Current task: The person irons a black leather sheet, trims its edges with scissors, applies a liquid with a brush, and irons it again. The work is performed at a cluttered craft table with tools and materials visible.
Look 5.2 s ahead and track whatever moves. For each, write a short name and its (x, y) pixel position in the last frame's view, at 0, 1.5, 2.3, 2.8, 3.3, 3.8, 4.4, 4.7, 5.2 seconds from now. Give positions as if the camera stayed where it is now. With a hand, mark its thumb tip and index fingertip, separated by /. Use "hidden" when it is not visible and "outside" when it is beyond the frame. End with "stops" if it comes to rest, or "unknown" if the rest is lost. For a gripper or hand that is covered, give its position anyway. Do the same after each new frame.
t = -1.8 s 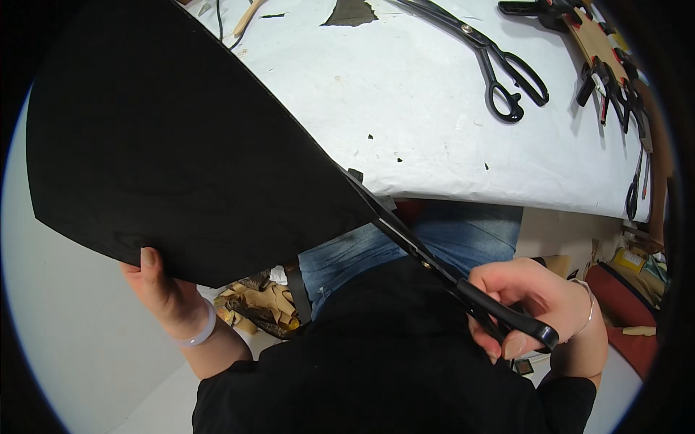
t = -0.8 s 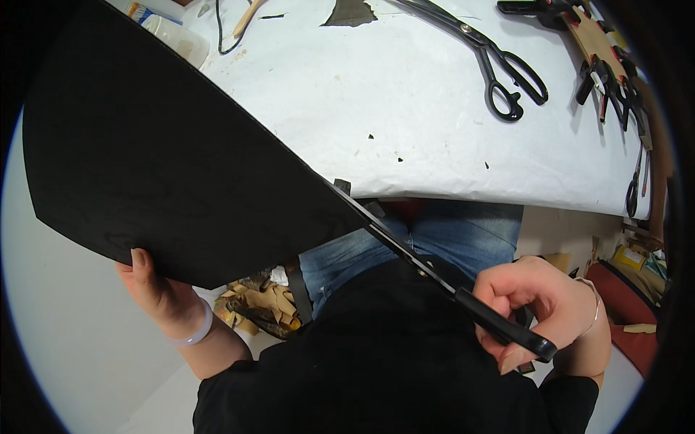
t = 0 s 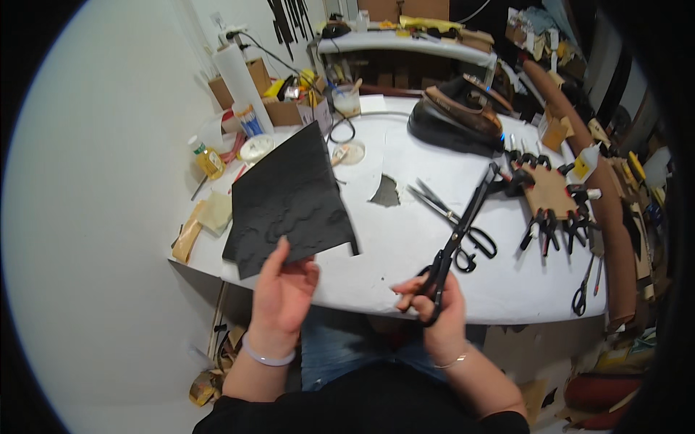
black leather-covered board: (291, 201) (351, 278) (364, 291) (372, 296) (370, 295) (368, 294) (309, 240) (308, 239) (343, 265)
large all-black shears: (457, 241) (437, 235) (448, 178) (455, 169) (456, 167) (453, 164) (463, 203) (482, 230) (423, 288)
left hand: (278, 243)/(289, 234) (296, 271)/(326, 258) (300, 283)/(333, 268) (301, 288)/(330, 270) (299, 289)/(328, 272) (295, 289)/(326, 271) (238, 277)/(243, 250) (307, 294)/(320, 275) (337, 296)/(329, 271)
right hand: (409, 297)/(422, 282) (397, 332)/(410, 277) (383, 336)/(396, 293) (377, 329)/(392, 295) (376, 326)/(390, 296) (376, 323)/(390, 296) (414, 285)/(435, 270) (458, 278)/(480, 272) (454, 318)/(468, 310)

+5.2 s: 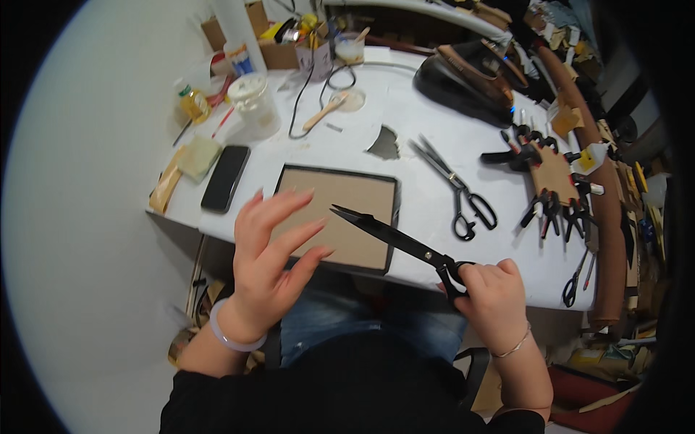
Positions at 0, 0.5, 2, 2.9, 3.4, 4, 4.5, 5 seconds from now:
large all-black shears: (418, 251) (405, 260) (464, 232) (451, 208) (435, 217) (513, 233) (524, 263) (516, 244)
small black leather scrap: hidden (330, 240) (332, 253) (363, 273) (365, 284) (236, 210) (242, 210) (251, 207)
left hand: (325, 252)/(318, 222) (317, 248)/(319, 237) (317, 251)/(326, 245) (333, 264)/(358, 258) (355, 282)/(366, 274) (234, 213)/(238, 207) (235, 213)/(230, 194) (233, 204)/(235, 197)
right hand: (449, 287)/(465, 280) (450, 292)/(458, 287) (413, 304)/(434, 285) (374, 281)/(401, 265) (370, 287)/(396, 268) (470, 281)/(487, 271) (517, 305)/(530, 303) (509, 286)/(532, 274)

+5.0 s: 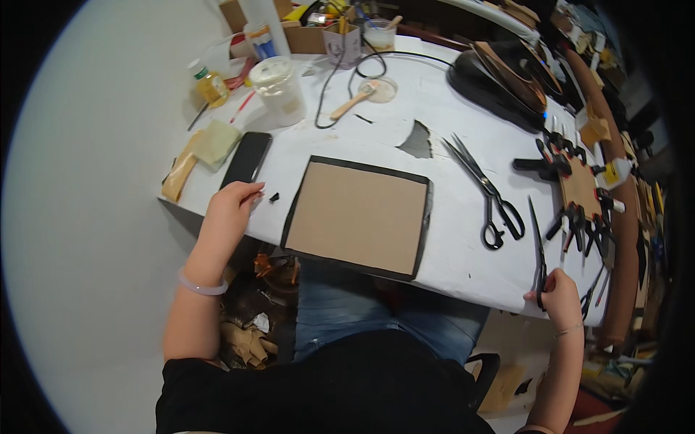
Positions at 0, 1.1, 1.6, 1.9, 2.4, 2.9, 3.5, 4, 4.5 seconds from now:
black leather-covered board: (358, 216) (358, 213) (391, 177) (320, 138) (283, 136) (249, 162) (275, 191) (255, 192) (295, 204)
black and copper cordless iron: (513, 74) (513, 74) (513, 74) (513, 74) (516, 74) (512, 157) (470, 253) (462, 253) (481, 275)
left hand: (255, 194)/(258, 187) (315, 272)/(327, 284) (345, 220)/(369, 198) (307, 181)/(320, 166) (284, 177)/(279, 158) (260, 232)/(240, 202) (254, 279)/(237, 237) (227, 266)/(229, 228) (264, 272)/(254, 230)
right hand: (529, 299)/(552, 289) (473, 278)/(481, 235) (459, 231)/(451, 227) (508, 75)/(528, 42) (529, 68)/(536, 61) (591, 144)/(551, 153) (553, 276)/(501, 257) (539, 273)/(492, 260) (559, 296)/(502, 284)

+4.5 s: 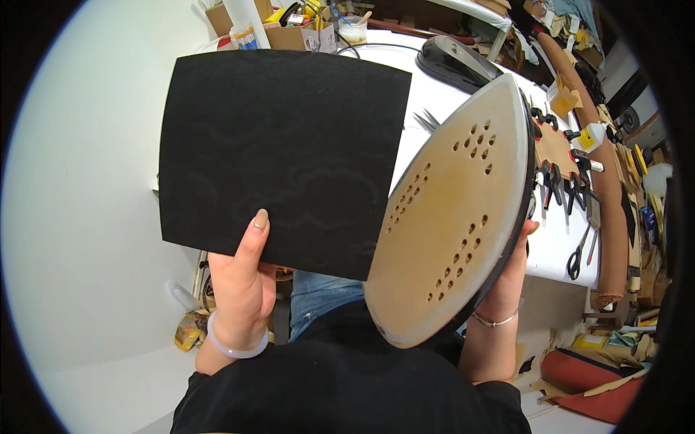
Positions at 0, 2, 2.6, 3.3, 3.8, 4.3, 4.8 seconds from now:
black leather-covered board: (279, 161) (335, 199) (368, 219) (317, 160) (317, 159) (354, 173) (379, 235)
black and copper cordless iron: (454, 212) (492, 211) (496, 212) (451, 209) (439, 206) (458, 215) (514, 197)
left hand: (253, 216)/(244, 186) (289, 221)/(316, 205) (317, 236)/(338, 222) (274, 189)/(290, 173) (268, 194)/(282, 174) (310, 194)/(321, 177) (307, 241)/(324, 222)
right hand: (534, 220)/(477, 220) (562, 238)/(512, 207) (557, 235)/(508, 204) (526, 224)/(476, 205) (512, 215)/(464, 213) (523, 218)/(475, 202) (559, 225)/(524, 186)

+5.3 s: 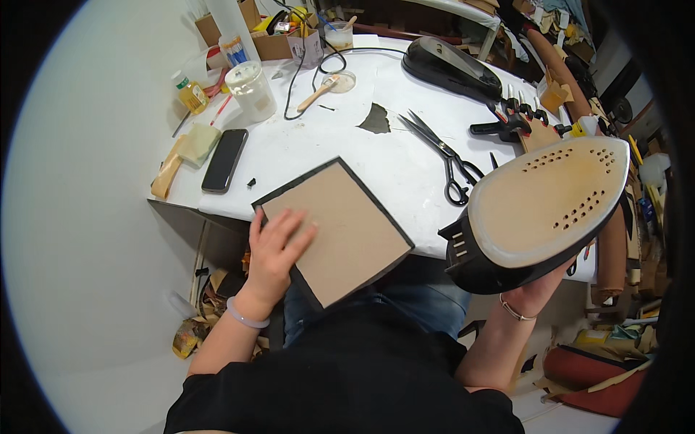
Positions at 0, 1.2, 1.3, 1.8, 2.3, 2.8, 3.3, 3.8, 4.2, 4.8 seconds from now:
black leather-covered board: (332, 230) (290, 217) (282, 207) (262, 167) (293, 117) (256, 128) (282, 134) (279, 141) (279, 148) (312, 161)
black and copper cordless iron: (540, 208) (519, 212) (516, 207) (501, 200) (504, 204) (459, 212) (447, 223) (437, 211) (445, 218) (445, 224)
left hand: (292, 244)/(301, 220) (326, 234)/(367, 229) (315, 228)/(349, 215) (288, 201)/(317, 180) (288, 177)/(289, 156) (262, 185)/(253, 163) (284, 222)/(265, 184) (255, 194)/(262, 169) (269, 205)/(267, 181) (283, 198)/(285, 174)
right hand: (585, 239)/(562, 199) (564, 236)/(536, 198) (565, 233)/(535, 193) (561, 228)/(530, 187) (564, 233)/(532, 190) (532, 233)/(489, 206) (519, 248)/(469, 226) (511, 227)/(468, 222) (519, 228)/(469, 224) (518, 229)/(466, 215)

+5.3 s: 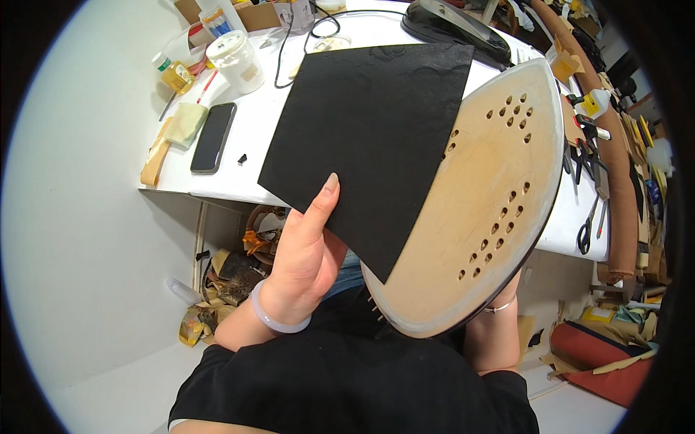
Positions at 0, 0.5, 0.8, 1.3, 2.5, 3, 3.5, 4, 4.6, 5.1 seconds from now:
black leather-covered board: (367, 146) (276, 140) (297, 148) (325, 164) (328, 166) (336, 200) (348, 177) (308, 139) (338, 124) (377, 184)
black and copper cordless iron: (478, 201) (472, 183) (484, 188) (492, 191) (482, 192) (497, 192) (501, 188) (486, 182) (516, 161) (539, 144)
left hand: (330, 182)/(343, 162) (228, 184)/(249, 159) (254, 203)/(257, 170) (277, 203)/(283, 174) (270, 191)/(288, 171) (276, 210)/(303, 192) (292, 206)/(301, 179) (263, 167)/(287, 152) (301, 152)/(310, 135) (326, 201)/(345, 187)
right hand: (535, 209)/(477, 179) (552, 201)/(499, 172) (563, 210)/(512, 175) (564, 214)/(508, 179) (559, 217)/(497, 185) (561, 210)/(507, 167) (561, 209)/(506, 162) (553, 198)/(506, 157) unknown

